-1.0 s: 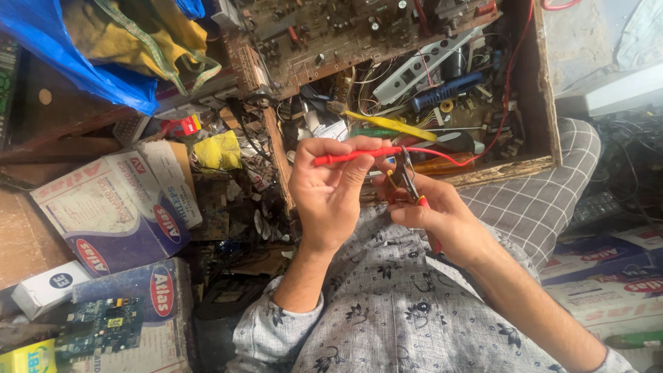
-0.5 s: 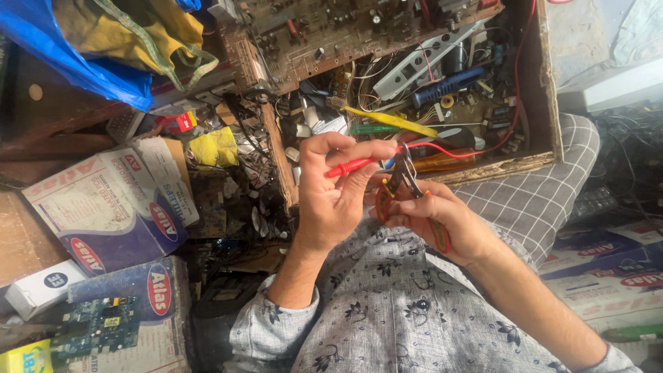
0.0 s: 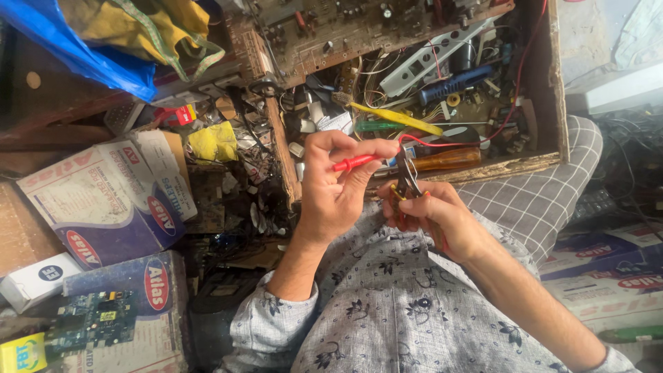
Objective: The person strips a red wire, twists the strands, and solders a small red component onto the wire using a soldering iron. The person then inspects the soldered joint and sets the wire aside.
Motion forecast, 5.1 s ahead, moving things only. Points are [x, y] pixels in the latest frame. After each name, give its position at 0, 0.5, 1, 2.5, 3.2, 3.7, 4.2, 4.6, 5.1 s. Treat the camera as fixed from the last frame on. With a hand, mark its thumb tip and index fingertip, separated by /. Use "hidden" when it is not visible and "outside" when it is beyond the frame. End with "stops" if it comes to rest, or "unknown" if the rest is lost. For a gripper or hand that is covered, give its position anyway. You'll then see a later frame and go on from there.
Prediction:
red test probe: [357, 162] [356, 156] [329, 138] [358, 133] stops
thin red wire: [517, 93] [509, 91] [507, 90] [510, 96] [474, 54] [480, 57] [481, 57] [478, 61] [477, 63]
wire cutters with red-yellow handles: [409, 186] [405, 189] [453, 187] [610, 201] [554, 165] [473, 163] [468, 163] stops
left hand: [373, 160]/[352, 143] [369, 157]/[348, 143] [339, 138]/[323, 112] [366, 78]/[355, 82] [427, 143]/[430, 137] [424, 142]/[431, 133] [422, 141]/[429, 131] [422, 142]/[429, 132] [423, 144]/[430, 137]
right hand: [408, 205]/[384, 196] [405, 198]/[387, 200] [465, 201]/[415, 173] [573, 226]/[549, 159] [502, 190]/[542, 119] [447, 186]/[470, 121] [443, 177]/[458, 134] [442, 178]/[457, 139] [441, 180]/[455, 146]

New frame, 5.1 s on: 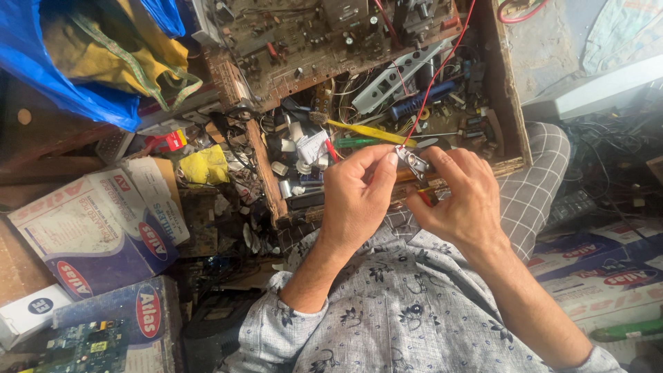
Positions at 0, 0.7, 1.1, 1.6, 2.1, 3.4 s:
thin red wire: [432, 81] [431, 83] [418, 93] [393, 101] [393, 107] [447, 138]
wire cutters with red-yellow handles: [422, 172] [423, 169] [461, 154] [444, 111] stops
left hand: [392, 156]/[399, 149] [394, 157]/[400, 149] [363, 147]/[372, 137] [410, 175]/[412, 155] [404, 174]/[408, 164] [360, 151]/[359, 138]
right hand: [415, 189]/[424, 156] [418, 198]/[427, 153] [457, 188]/[471, 125] [436, 168]/[435, 147] [425, 172]/[422, 166] [431, 210]/[436, 210]

